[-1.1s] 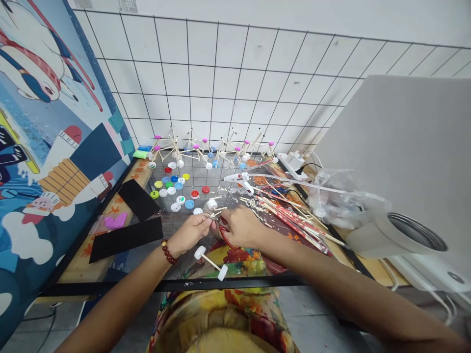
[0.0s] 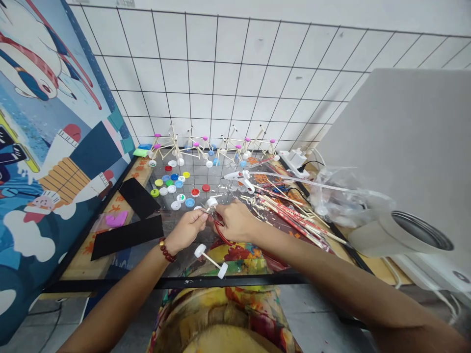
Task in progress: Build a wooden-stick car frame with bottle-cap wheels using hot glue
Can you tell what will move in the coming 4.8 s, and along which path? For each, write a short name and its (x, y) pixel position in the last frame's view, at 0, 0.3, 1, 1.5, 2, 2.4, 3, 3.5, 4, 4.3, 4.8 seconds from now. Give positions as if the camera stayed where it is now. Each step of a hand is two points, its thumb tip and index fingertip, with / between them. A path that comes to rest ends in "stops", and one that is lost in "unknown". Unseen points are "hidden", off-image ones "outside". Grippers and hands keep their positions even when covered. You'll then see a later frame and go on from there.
red-handled scissors: (218, 225) (221, 224) (237, 203) (226, 222) (223, 219) (264, 219) (271, 221) (279, 223) stops
short wooden stick: (208, 212) (207, 211) (202, 206) (211, 211) (208, 209) (204, 213) (211, 213) (212, 214) (209, 206) (208, 205) (194, 200)
short wooden stick: hidden hidden hidden hidden hidden (201, 212) (208, 214) (205, 211) (202, 207) (198, 207) (187, 201)
left hand: (212, 213)/(204, 228) (210, 211)/(211, 222) (208, 205)/(212, 211) (213, 211)/(214, 222) (214, 209)/(212, 224) (206, 208)/(213, 208) (218, 214)/(218, 211) (214, 216)/(216, 226) (212, 206)/(212, 216) (210, 206)/(206, 213) (198, 197)/(198, 199)
right hand: (215, 222)/(220, 220) (216, 222)/(224, 224) (236, 201)/(241, 200) (222, 219)/(230, 214) (223, 216)/(229, 212) (258, 218)/(263, 213) (246, 207)/(239, 203) (214, 209)/(218, 215) (210, 203)/(212, 209) (213, 203)/(210, 206) (196, 253)/(207, 258)

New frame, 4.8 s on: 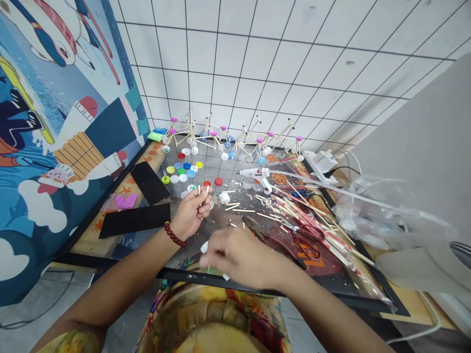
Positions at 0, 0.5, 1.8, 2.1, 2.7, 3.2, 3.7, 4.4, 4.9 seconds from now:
short wooden stick: (207, 192) (218, 198) (215, 197) (208, 198) (208, 199) (210, 204) (210, 201) stops
short wooden stick: (199, 192) (205, 200) (205, 228) (203, 226) (217, 201) (213, 204) (212, 201) stops
left hand: (212, 190)/(211, 192) (222, 199)/(214, 202) (221, 199)/(215, 201) (213, 193)/(214, 188) (213, 194)/(210, 190) (218, 197)/(213, 197) (216, 196)/(210, 192) (215, 195)/(208, 192) (212, 195)/(208, 194)
right hand: (204, 251)/(216, 257) (222, 198)/(218, 203) (226, 190)/(224, 197) (230, 197)/(226, 199) (211, 202)/(213, 208) (211, 205)/(216, 204) (213, 217)/(213, 219) (213, 214)/(213, 211) (210, 216)/(215, 210)

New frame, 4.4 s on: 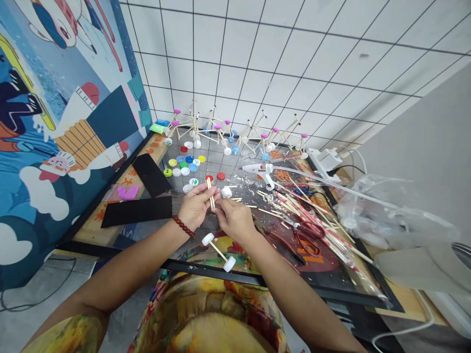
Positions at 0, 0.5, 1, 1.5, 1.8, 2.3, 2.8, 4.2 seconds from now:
short wooden stick: (210, 193) (209, 194) (212, 195) (220, 211) (224, 213) (219, 200) (214, 199) (233, 202)
short wooden stick: (213, 193) (211, 194) (214, 195) (222, 211) (225, 214) (221, 200) (216, 199) (235, 202)
left hand: (218, 189)/(210, 186) (215, 189)/(210, 188) (222, 192)/(216, 190) (232, 210)/(228, 207) (238, 205)/(235, 211) (227, 194)/(226, 197) (223, 192)/(222, 193) (240, 204)/(240, 203)
right hand: (215, 208)/(215, 205) (212, 210)/(217, 204) (213, 210)/(219, 208) (227, 199)/(225, 199) (230, 197)/(228, 197) (217, 215)/(226, 178) (224, 214)/(226, 192) (282, 257)/(279, 239)

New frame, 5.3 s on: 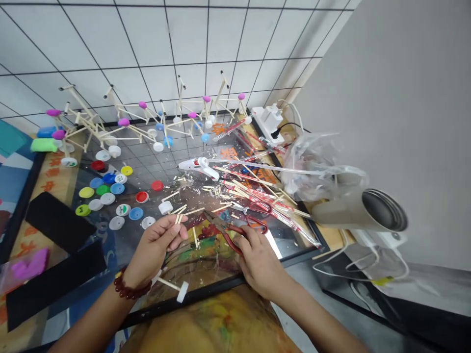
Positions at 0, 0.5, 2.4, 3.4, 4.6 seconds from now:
red-handled scissors: (250, 220) (254, 219) hidden (201, 240) (200, 235)
short wooden stick: (177, 221) (187, 219) (189, 230) (179, 229) (176, 229)
short wooden stick: (180, 221) (190, 219) hidden hidden hidden
left hand: (183, 224)/(187, 219) (193, 221)/(198, 218) (182, 237)/(197, 234) (174, 235)/(182, 243) (174, 234)/(177, 247)
right hand: (243, 255)/(232, 239) (263, 222)/(259, 208) unknown

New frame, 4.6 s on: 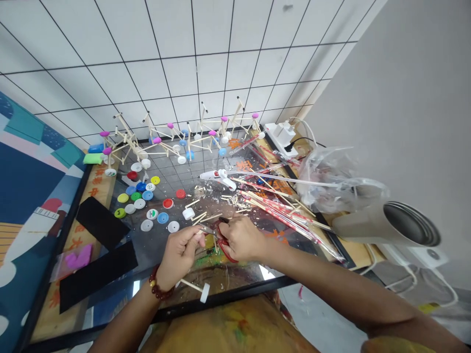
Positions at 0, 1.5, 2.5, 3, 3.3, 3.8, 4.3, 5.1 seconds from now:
red-handled scissors: (222, 240) (220, 240) (223, 236) (222, 239) (221, 240) (220, 239) (252, 224) (263, 223)
short wooden stick: (202, 231) (201, 231) (200, 224) (202, 231) (201, 232) (204, 233) (194, 233) (201, 244)
short wooden stick: hidden hidden (203, 225) hidden hidden hidden (199, 220) (204, 242)
left hand: (201, 235)/(203, 248) (200, 230)/(206, 232) (203, 229)/(208, 223) (204, 232)/(209, 236) (202, 233)/(208, 237) (204, 234)/(209, 243) (201, 226)/(203, 215) (208, 235)/(207, 231)
right hand: (219, 242)/(223, 237) (215, 239)/(223, 231) (218, 235)/(227, 224) (214, 242)/(226, 235) (218, 242)/(225, 237) (218, 242)/(223, 237) (249, 224)/(258, 219) (224, 252)/(226, 250)

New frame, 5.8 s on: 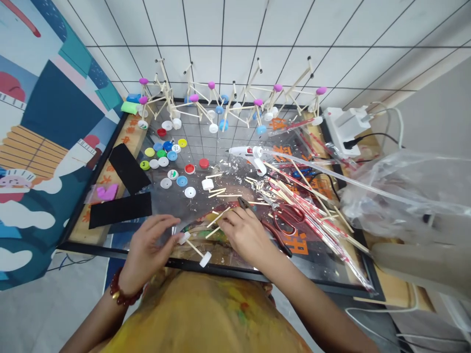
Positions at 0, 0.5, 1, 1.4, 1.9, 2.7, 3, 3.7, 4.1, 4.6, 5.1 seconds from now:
short wooden stick: (218, 217) (194, 208) (174, 214) (174, 220) (171, 214) (170, 211) (166, 213) (163, 206) stops
stick axle with two white bottle-cap wheels: (195, 248) (175, 223) (163, 222) (164, 221) (164, 223) (165, 225) (166, 226) (171, 225) (170, 225) (172, 223) (171, 219)
white hot glue gun: (249, 154) (249, 154) (249, 154) (249, 154) (249, 154) (249, 154) (249, 154) (249, 154) (246, 156) (258, 156) (240, 193)
left hand: (180, 233)/(180, 222) (169, 214)/(175, 207) (157, 214)/(165, 206) (155, 221)/(160, 214) (156, 223)/(158, 213) (158, 221)/(164, 220) (159, 221)/(164, 220) (160, 221)/(164, 218) (158, 218)/(162, 216) (164, 217)/(170, 215) (179, 232)/(160, 200)
right hand: (226, 227)/(220, 225) (207, 208)/(206, 211) (185, 215)/(184, 211) (194, 220)/(194, 214) (195, 210)/(192, 213) (191, 212)/(187, 204) (189, 209)/(185, 209) (220, 189)/(216, 189) (249, 171)/(263, 167) (243, 167)/(250, 161) (229, 203)/(230, 190)

